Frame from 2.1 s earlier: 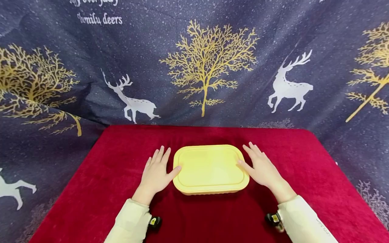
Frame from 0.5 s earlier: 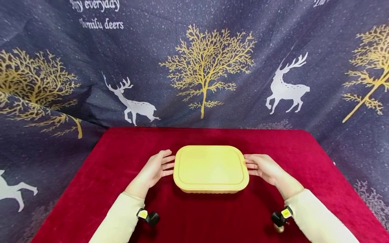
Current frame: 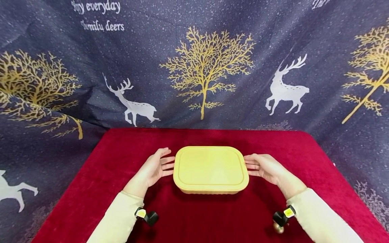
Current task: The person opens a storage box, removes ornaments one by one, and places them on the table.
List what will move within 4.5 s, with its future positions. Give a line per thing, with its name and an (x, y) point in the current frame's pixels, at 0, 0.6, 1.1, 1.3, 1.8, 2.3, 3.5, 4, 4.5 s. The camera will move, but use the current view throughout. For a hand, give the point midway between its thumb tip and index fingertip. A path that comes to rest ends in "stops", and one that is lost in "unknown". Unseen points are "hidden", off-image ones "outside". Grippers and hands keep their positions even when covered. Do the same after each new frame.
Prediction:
yellow plastic box lid: (210, 167) (211, 167) (210, 164) (208, 163) (204, 162) (198, 161) (185, 161) (178, 160) (170, 160)
left hand: (169, 150) (170, 150) (166, 150) (163, 149) (157, 150) (153, 150) (138, 149) (128, 149) (116, 151)
right hand: (244, 159) (244, 160) (244, 156) (244, 155) (242, 152) (235, 151) (221, 150) (217, 150) (209, 149)

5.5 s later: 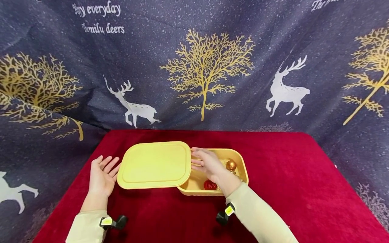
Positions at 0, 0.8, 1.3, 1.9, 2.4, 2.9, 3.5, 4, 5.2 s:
yellow plastic box lid: (155, 164) (144, 165) (138, 168) (138, 169) stops
left hand: (104, 157) (100, 157) (100, 158) (103, 159) (106, 161) (117, 159) (144, 159) (162, 161) (176, 163)
right hand: (191, 152) (178, 151) (168, 155) (160, 157) (157, 158) (162, 160) (173, 167) (183, 174) (207, 170)

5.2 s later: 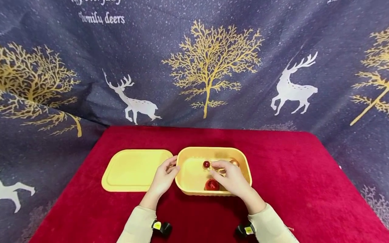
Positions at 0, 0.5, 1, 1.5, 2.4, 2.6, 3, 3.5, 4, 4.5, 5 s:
large shiny red ball ornament: (212, 186) (212, 186) (211, 185) (212, 184) (212, 179) (212, 178) (214, 176) (220, 170) (227, 164) (232, 161) (239, 159)
right hand: (210, 169) (207, 178) (206, 184) (207, 189) (206, 180) (206, 179) (208, 177) (215, 169) (224, 164) (228, 161) (236, 158)

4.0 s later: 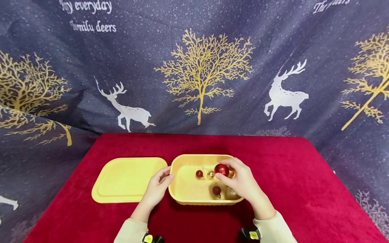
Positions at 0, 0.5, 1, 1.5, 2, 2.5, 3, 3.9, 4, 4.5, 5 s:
large shiny red ball ornament: (221, 171) (226, 168) (232, 166) (241, 164) (245, 166) (246, 168) (249, 170) (257, 167) stops
right hand: (218, 170) (223, 167) (230, 164) (238, 164) (242, 166) (242, 166) (244, 167) (251, 166) stops

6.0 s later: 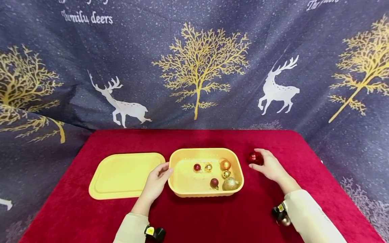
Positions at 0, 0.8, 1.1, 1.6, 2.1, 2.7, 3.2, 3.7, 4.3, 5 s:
right hand: (253, 158) (255, 157) (252, 157) (245, 159) (237, 164) (231, 171) (225, 176) (226, 180) (226, 184) (229, 183)

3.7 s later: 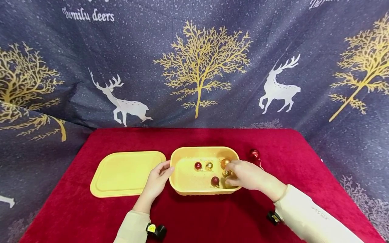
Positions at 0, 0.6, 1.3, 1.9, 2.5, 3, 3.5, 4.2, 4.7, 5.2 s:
large gold glitter ball ornament: (230, 182) (230, 181) (229, 181) (229, 180) (228, 178) (227, 177) (226, 174) (228, 166) (232, 162) (237, 160)
right hand: (227, 179) (227, 183) (230, 182) (228, 183) (223, 180) (223, 178) (221, 173) (224, 164) (230, 160) (235, 158)

